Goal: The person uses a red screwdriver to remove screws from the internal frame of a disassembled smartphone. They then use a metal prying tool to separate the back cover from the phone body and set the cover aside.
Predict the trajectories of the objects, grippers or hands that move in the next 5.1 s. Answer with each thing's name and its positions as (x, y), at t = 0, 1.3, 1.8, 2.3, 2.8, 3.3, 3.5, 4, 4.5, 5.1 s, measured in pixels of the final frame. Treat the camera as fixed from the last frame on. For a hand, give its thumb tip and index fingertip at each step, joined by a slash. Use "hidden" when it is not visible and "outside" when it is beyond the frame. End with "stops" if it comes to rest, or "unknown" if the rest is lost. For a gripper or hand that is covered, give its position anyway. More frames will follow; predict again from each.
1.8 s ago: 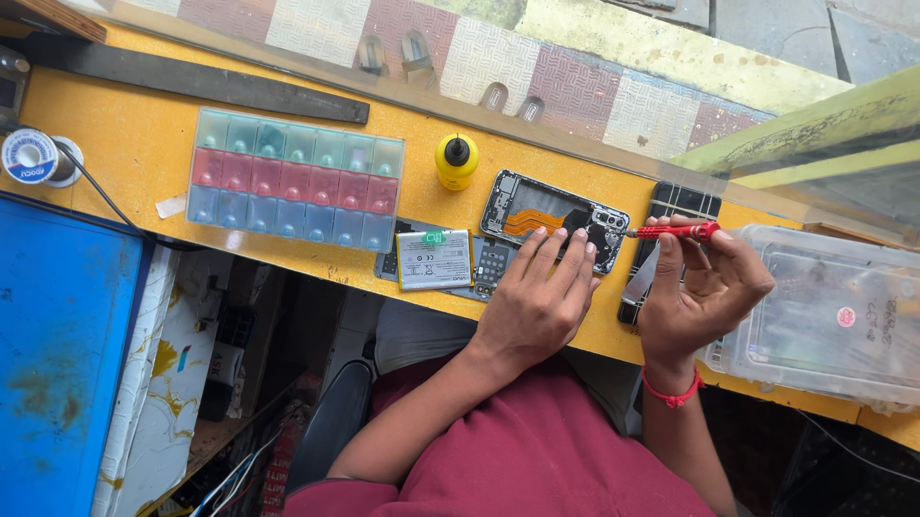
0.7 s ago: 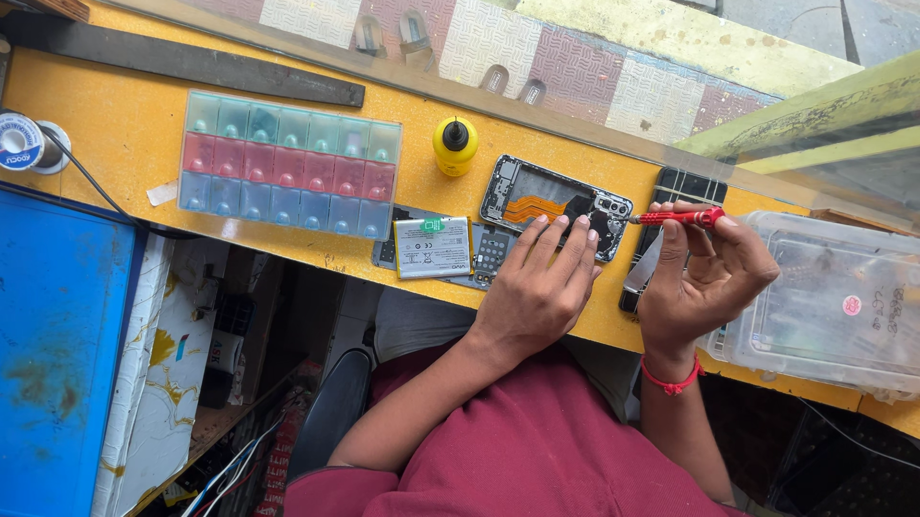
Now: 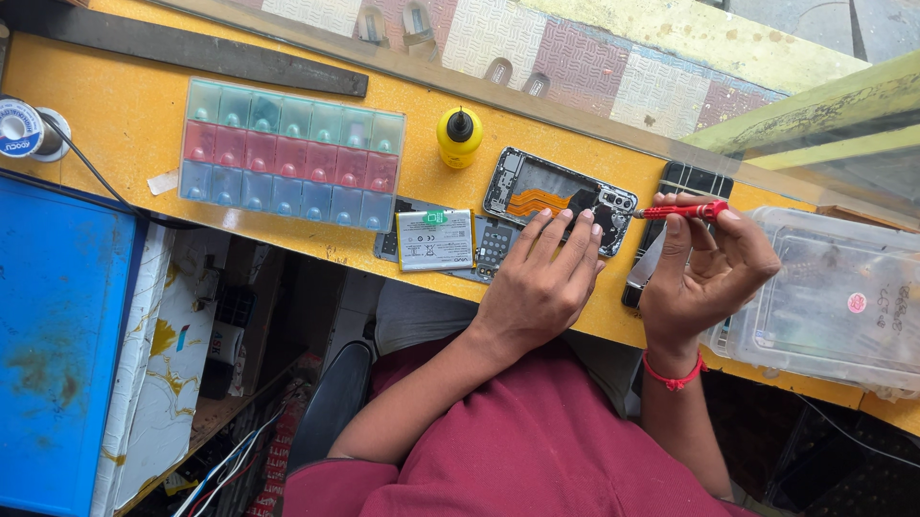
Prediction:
red screwdriver: (676, 213) (676, 225) (671, 224) (671, 217) (678, 213) (677, 206) (676, 208) (687, 209) (702, 214) (716, 215)
opened smartphone with orange flex cable: (559, 201) (560, 205) (559, 202) (560, 200) (566, 203) (568, 204) (568, 205) (577, 198) (583, 201) (596, 203)
left hand: (599, 266)/(592, 228) (604, 273)/(596, 236) (602, 268)/(594, 231) (605, 265)/(598, 228) (612, 271)/(604, 231) (614, 273)/(606, 232) (613, 274)/(605, 233) (621, 268)/(614, 225) (625, 270)/(619, 228) (636, 270)/(633, 229)
right hand: (675, 215)/(720, 222) (655, 218)/(712, 228) (651, 220)/(710, 225) (657, 219)/(707, 210) (678, 214)/(723, 203) (650, 211)/(716, 197) (653, 215)/(712, 202) (675, 216)/(719, 201) (679, 217)/(735, 213) (692, 218)/(751, 215)

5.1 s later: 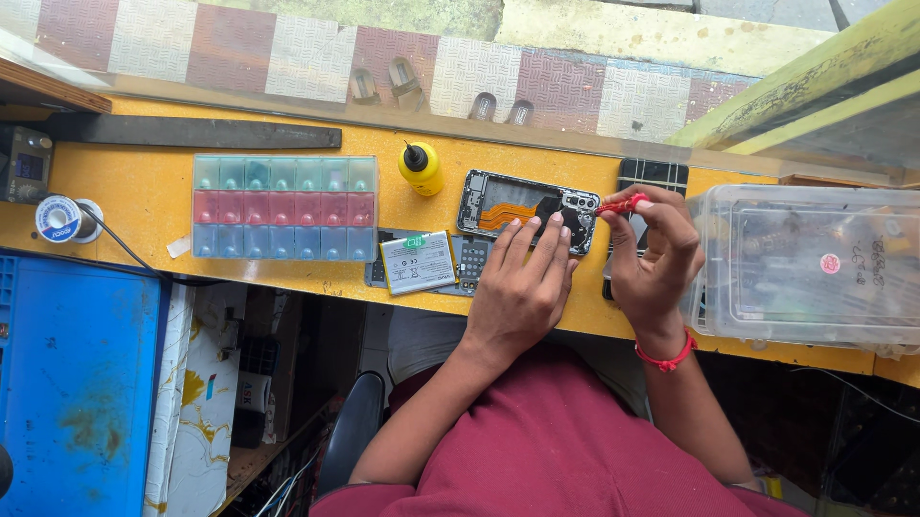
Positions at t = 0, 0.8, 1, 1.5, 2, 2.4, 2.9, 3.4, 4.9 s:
red screwdriver: (620, 205) (623, 197) (623, 193) (623, 186) (621, 190) (628, 194) (631, 187) (625, 196) (632, 192)
right hand: (605, 211)/(641, 201) (605, 202)/(644, 193) (603, 197)/(642, 183) (597, 187)/(638, 179) (606, 198)/(641, 179) (616, 196)/(652, 179) (616, 199)/(652, 184) (614, 205)/(655, 189) (610, 198)/(659, 184)

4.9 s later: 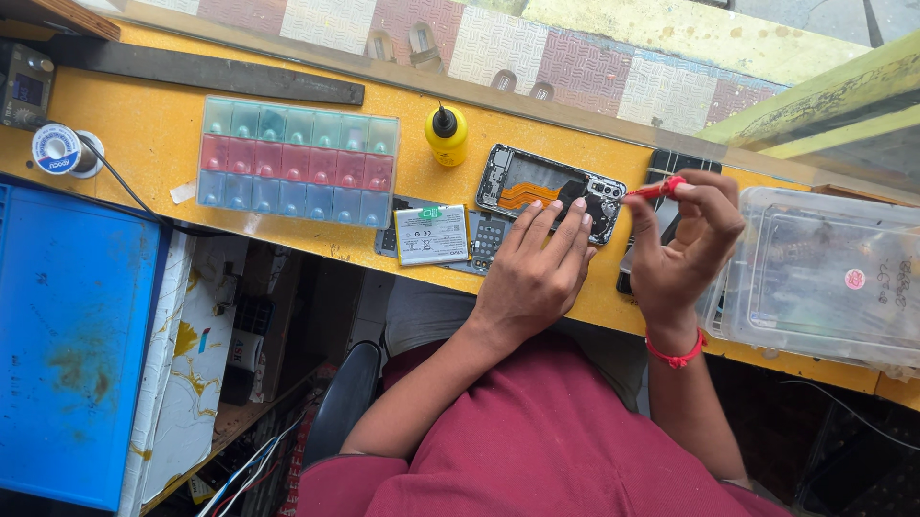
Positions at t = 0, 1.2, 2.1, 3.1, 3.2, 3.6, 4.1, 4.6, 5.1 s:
red screwdriver: (651, 191) (656, 202) (679, 193) (676, 180) (682, 184) (697, 209) (699, 231) (685, 215) (684, 242)
opened smartphone with orange flex cable: (549, 194) (553, 194) (558, 188) (558, 188) (562, 187) (562, 186) (581, 189) (655, 219) (663, 209)
left hand: (591, 253)/(583, 217) (578, 245)/(573, 215) (508, 234)/(505, 216) (571, 218)/(549, 179) (583, 213)/(558, 171) (601, 209)/(578, 199) (619, 199)/(600, 205) (651, 228)/(631, 223) (647, 226)/(625, 215)
right hand: (627, 195)/(683, 185) (653, 201)/(715, 198) (680, 190)/(743, 189) (673, 177)/(723, 187) (688, 180)/(731, 190) (723, 188)/(760, 199) (734, 191)/(736, 190) (629, 263)/(668, 199) (661, 231)/(668, 219)

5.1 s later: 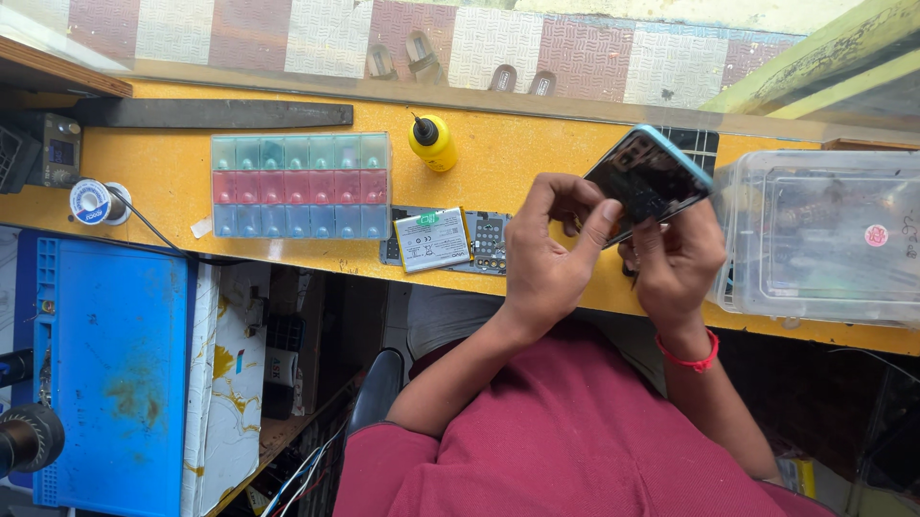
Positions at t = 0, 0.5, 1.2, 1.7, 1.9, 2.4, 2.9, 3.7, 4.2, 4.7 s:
red screwdriver: (657, 218) (662, 241) (660, 215) (633, 235) (626, 233) (611, 256) (607, 262) (610, 270) (617, 268) (624, 257)
opened smartphone with orange flex cable: (632, 187) (640, 184) (573, 190) (573, 187) (573, 187) (571, 196) (577, 197) (580, 205) (584, 204) (588, 200)
left hand: (613, 206)/(591, 198) (588, 209)/(580, 201) (556, 218)/(544, 207) (555, 212)/(539, 197) (551, 211)/(537, 195) (526, 266)/(539, 224) (557, 274)/(558, 235) (560, 281)/(561, 252) (563, 282)/(581, 255) (575, 281)/(586, 254)
right hand: (636, 209)/(642, 196) (664, 189)/(657, 170) (660, 212)/(706, 199) (609, 240)/(664, 230) (606, 237)/(655, 226) (586, 258)/(627, 256) (593, 266)/(627, 258) (616, 266)/(635, 259) (624, 258)/(645, 260) (604, 258)/(646, 250)

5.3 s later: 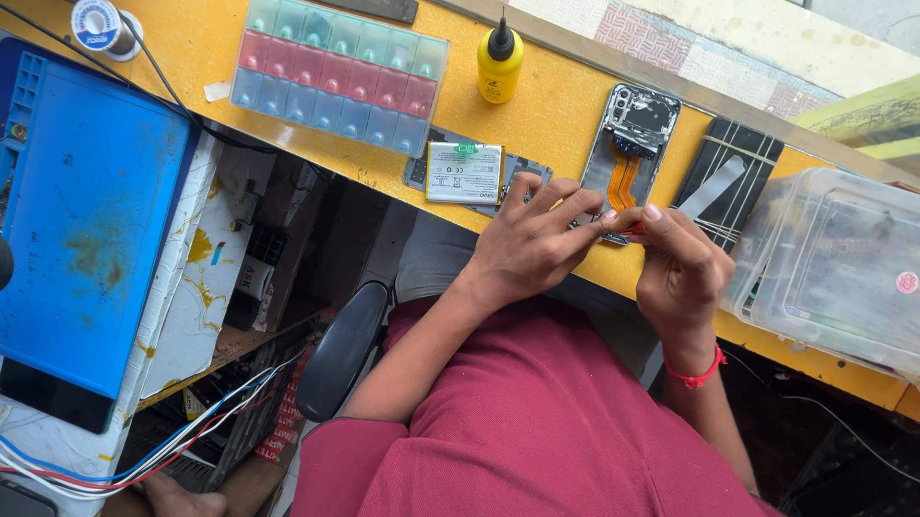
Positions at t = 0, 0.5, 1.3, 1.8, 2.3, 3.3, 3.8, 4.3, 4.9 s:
red screwdriver: (638, 227) (649, 230) (647, 242) (666, 244) (654, 247) (654, 240) (669, 241) (671, 244) (660, 230)
left hand: (589, 244)/(605, 224) (591, 250)/(611, 224) (595, 253)/(615, 229) (599, 257)/(615, 232) (598, 254)/(615, 230) (584, 236)/(608, 213) (577, 230)/(600, 207) stops
right hand: (644, 220)/(653, 208) (619, 233)/(673, 208) (645, 240)/(673, 227) (627, 239)/(693, 234) (627, 243)/(684, 245) (634, 251)/(692, 245) (655, 238)/(711, 236) (645, 239)/(707, 239) (640, 241)/(698, 231)

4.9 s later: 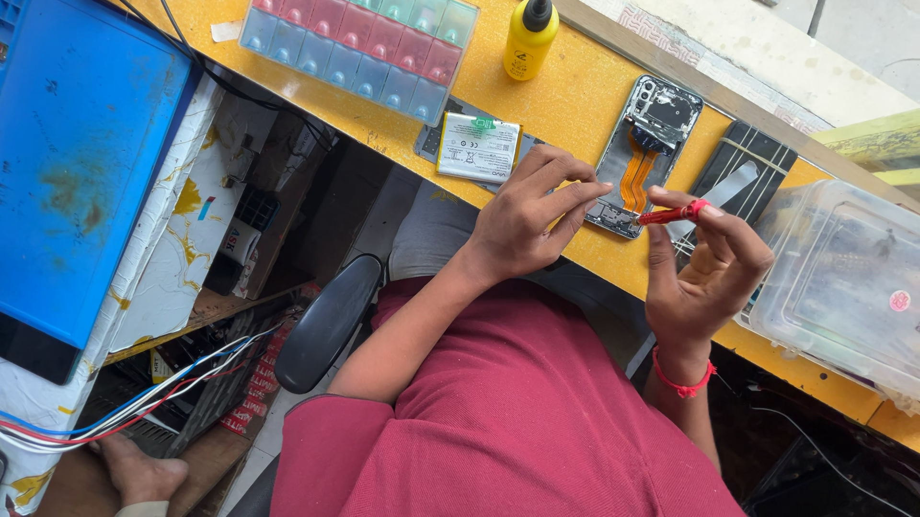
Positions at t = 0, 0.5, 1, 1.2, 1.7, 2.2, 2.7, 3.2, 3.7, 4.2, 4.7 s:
red screwdriver: (670, 214) (672, 215) (671, 218) (702, 217) (700, 218) (691, 212) (681, 199) (679, 198) (698, 202) (701, 195) (698, 180)
opened smartphone with orange flex cable: (644, 157) (642, 156) (640, 155) (634, 150) (634, 150) (647, 150) (652, 144) stops
left hand: (587, 207)/(607, 185) (588, 209)/(611, 192) (604, 224)/(598, 212) (574, 189)/(565, 177) (531, 170)/(549, 148) (563, 211)/(592, 196) (581, 205)/(597, 195) (583, 199)/(599, 195) (570, 194)/(599, 181) (587, 215)/(594, 195) (583, 196)/(603, 184)
right hand: (646, 225)/(710, 216) (661, 217)/(716, 212) (668, 223)/(741, 226) (706, 214)/(775, 229) (720, 212)/(778, 220) (701, 205)/(752, 205) (696, 189)/(740, 184) (694, 187)/(738, 182) (712, 195)/(762, 198) (718, 192)/(767, 192) (704, 184)/(756, 169)

